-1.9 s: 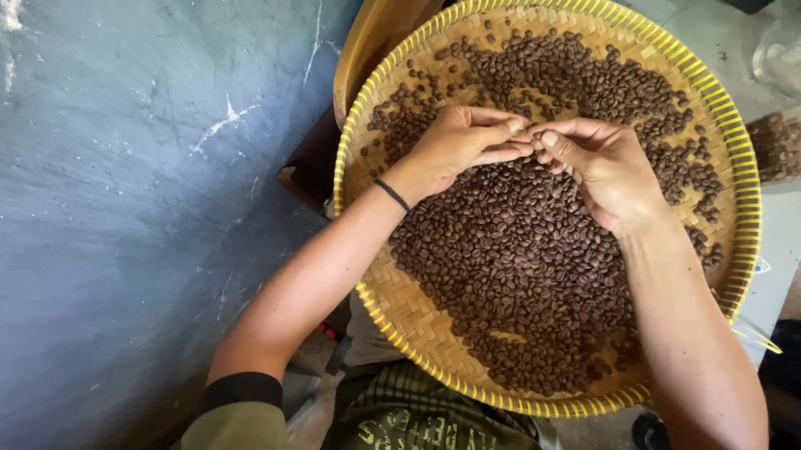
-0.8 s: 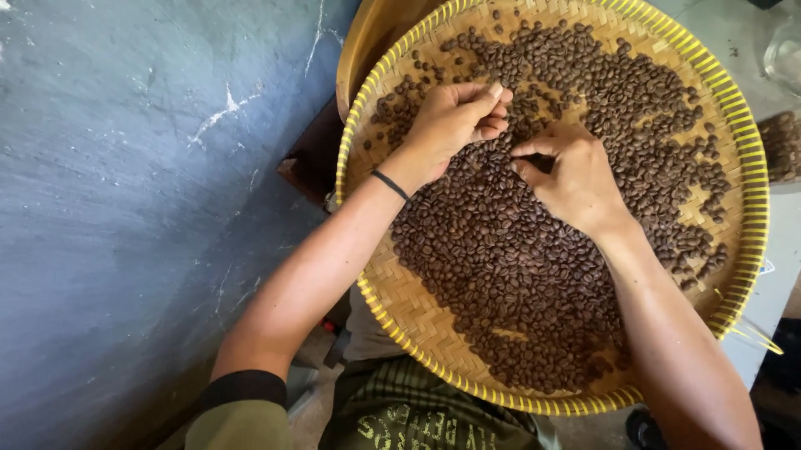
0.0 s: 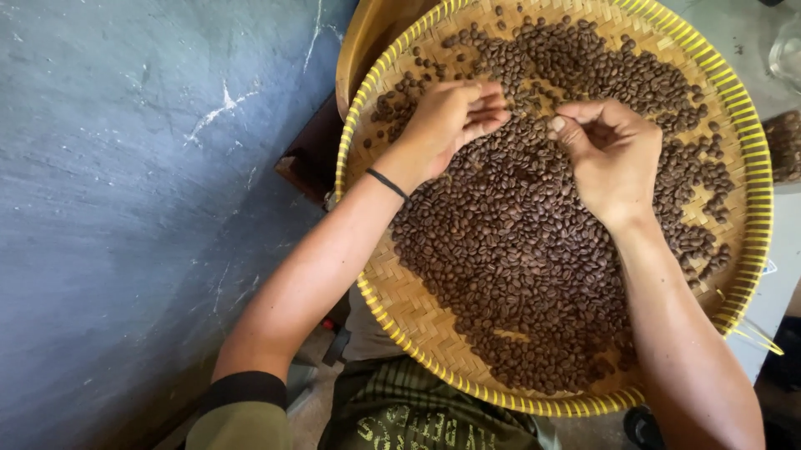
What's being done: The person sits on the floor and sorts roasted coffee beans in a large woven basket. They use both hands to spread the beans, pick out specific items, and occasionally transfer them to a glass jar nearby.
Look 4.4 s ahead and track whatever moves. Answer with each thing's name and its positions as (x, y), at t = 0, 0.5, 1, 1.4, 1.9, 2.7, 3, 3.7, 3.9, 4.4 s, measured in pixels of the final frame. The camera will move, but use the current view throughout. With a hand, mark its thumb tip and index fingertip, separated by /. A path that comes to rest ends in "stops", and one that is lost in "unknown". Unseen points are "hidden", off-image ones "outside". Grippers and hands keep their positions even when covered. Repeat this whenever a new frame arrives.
pile of roasted coffee beans: (538, 219) (538, 219) (538, 219) (538, 219) (546, 216) (551, 232) (556, 221) (559, 200) (557, 197) (562, 210)
small handful of defective coffee beans: (482, 112) (495, 138) (499, 133) hidden hidden hidden hidden hidden hidden hidden
left hand: (485, 93)/(503, 93) (512, 92)/(535, 124) (508, 87)/(533, 114) (495, 87)/(478, 114) (500, 84)/(490, 123) (497, 100)/(490, 126) (494, 103)/(477, 132) (494, 102)/(479, 130) (488, 100)/(477, 124) (500, 124)/(488, 145)
right hand: (553, 120)/(556, 116) (518, 136)/(521, 132) (532, 143)/(522, 133) (570, 152)/(543, 138) (604, 154)/(567, 150) (508, 195)/(499, 186) (559, 153)/(547, 141) (500, 354)/(455, 304) (436, 333)/(449, 267) (460, 228)/(486, 173)

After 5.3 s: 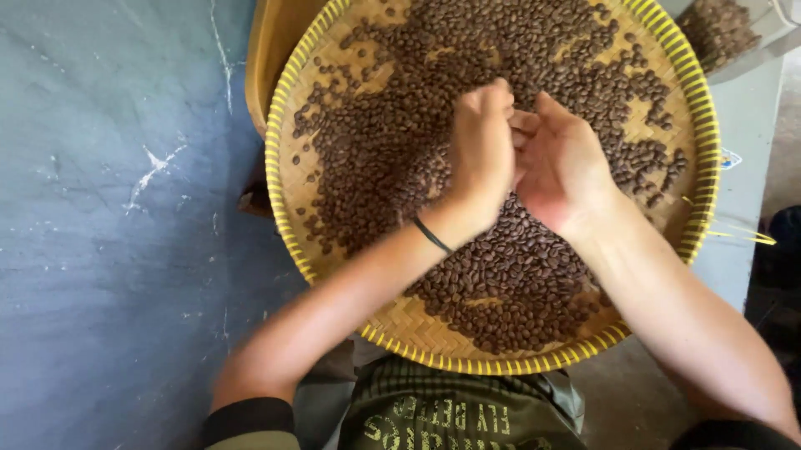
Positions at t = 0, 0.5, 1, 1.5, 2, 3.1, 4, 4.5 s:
pile of roasted coffee beans: (444, 156) (483, 163) (476, 161) (489, 169) (483, 173) stops
small handful of defective coffee beans: (522, 144) (581, 144) (636, 144) (638, 152) hidden hidden hidden hidden
left hand: (509, 91)/(518, 107) (672, 208)/(662, 117) (590, 205)/(599, 137) (476, 102)/(485, 58) (435, 114)/(458, 71) (564, 29)/outside (442, 100)/(441, 41) (445, 168)/(447, 102)
right hand: (545, 93)/(498, 120) (634, 104)/(581, 105) (663, 106)/(660, 117) (645, 118)/(645, 127) (581, 139)/(628, 165) unknown

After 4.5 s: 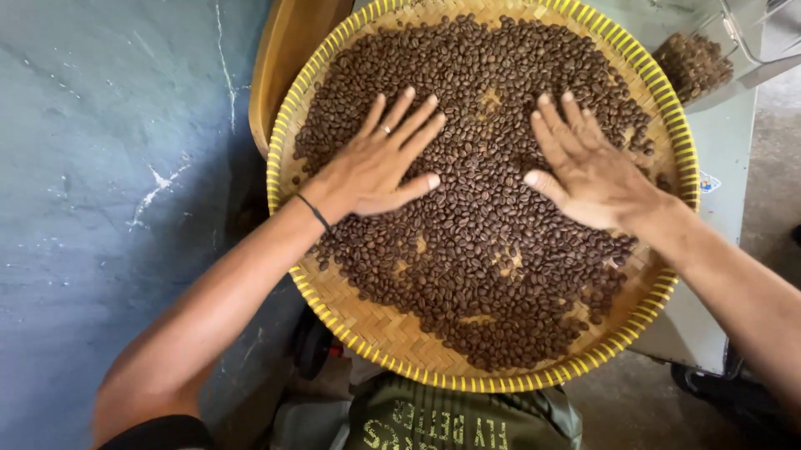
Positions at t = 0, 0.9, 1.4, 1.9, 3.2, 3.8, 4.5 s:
pile of roasted coffee beans: (478, 190) (475, 192) (474, 192) (475, 190) (471, 191) (470, 189) (469, 176)
left hand: (441, 179)/(443, 117) (428, 237)/(444, 172) (430, 128)/(442, 81) (394, 118)/(397, 71) (426, 231)/(438, 177) (396, 166)/(392, 112) (399, 247)/(380, 190)
right hand: (523, 174)/(528, 110) (524, 269)/(514, 194) (451, 163)/(445, 102) (539, 134)/(546, 81) (500, 234)/(502, 163) (516, 164)/(523, 107) (561, 254)/(565, 204)

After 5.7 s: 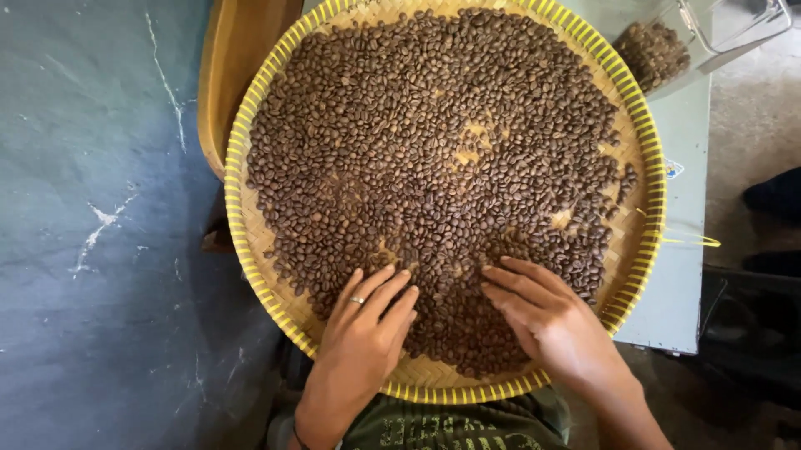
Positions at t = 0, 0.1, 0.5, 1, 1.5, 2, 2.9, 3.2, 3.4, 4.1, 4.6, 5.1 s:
pile of roasted coffee beans: (438, 188) (437, 186) (436, 192) (432, 200) stops
left hand: (410, 321)/(418, 290) (403, 317)/(411, 288) (380, 296)/(384, 270) (379, 300)/(380, 276) (377, 302)/(372, 281) (374, 302)/(373, 280) (372, 300)/(368, 282) (372, 299)/(370, 281) (371, 299)/(368, 281) (368, 298)/(366, 280) (369, 300)/(371, 280) (340, 224)/(330, 186)
right hand: (499, 308)/(480, 289) (510, 303)/(495, 287) (528, 284)/(514, 270) (468, 265)/(448, 238) (423, 240)/(395, 225) (417, 169)/(410, 168) (403, 163)/(399, 156) (418, 140)/(418, 133) (399, 135)/(391, 129) (394, 137)/(387, 135) (386, 130)/(379, 130) (384, 135)/(385, 131)

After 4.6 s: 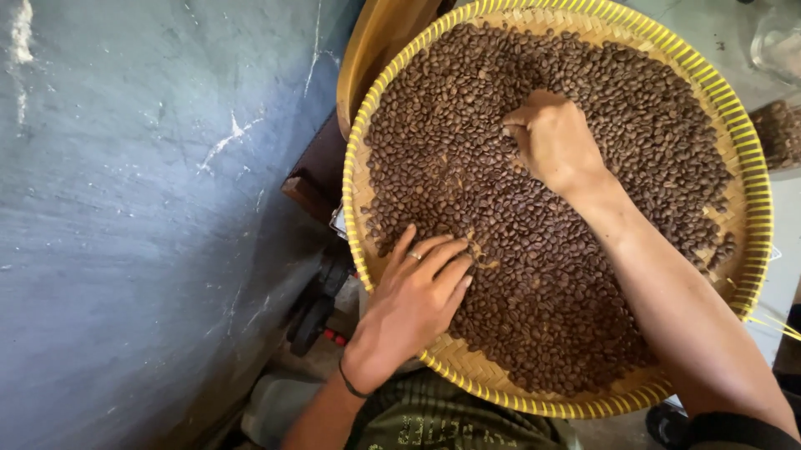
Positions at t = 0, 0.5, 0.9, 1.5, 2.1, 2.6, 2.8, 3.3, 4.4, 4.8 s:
single defective coffee bean: hidden hidden hidden (560, 124) (586, 121) (587, 120) (566, 129) (552, 134) (656, 123) outside
left hand: (469, 279)/(471, 261) (453, 201)/(454, 164) (438, 136)/(443, 131) (486, 82)/(483, 84) (486, 69)/(495, 70) (513, 90)/(522, 86) (556, 90)/(565, 96) (558, 137)/(561, 128) (647, 130)/(659, 117) (682, 161)/(699, 136)
right hand: (513, 129)/(504, 128) (508, 134)/(509, 130) (519, 137)/(517, 134) (567, 129)/(555, 124) (590, 121)/(583, 120) (592, 126)/(587, 114) (571, 133)/(564, 125) (554, 135)/(545, 131) (670, 121)/(668, 112) outside

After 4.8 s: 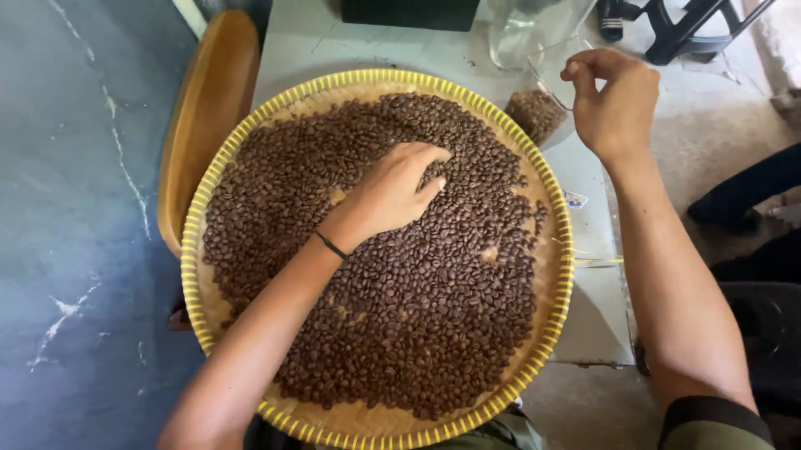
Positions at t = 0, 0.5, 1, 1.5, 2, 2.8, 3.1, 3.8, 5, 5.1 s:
left hand: (441, 181)/(447, 156) (381, 204)/(385, 182) (352, 211)/(357, 206) (348, 212)/(356, 209) (356, 220)/(361, 221) (371, 214)/(370, 216) (371, 224)/(371, 221) (358, 219)/(359, 220) (333, 199)/(314, 162) (335, 199)/(317, 163)
right hand: (578, 66)/(568, 69) (480, 118)/(465, 122) (388, 208)/(376, 194) (386, 212)/(378, 205) (390, 215)/(386, 219) (394, 216)/(381, 213) (382, 224)/(374, 218) (388, 218)/(375, 218) (387, 210)/(373, 206) (387, 209)/(375, 203)

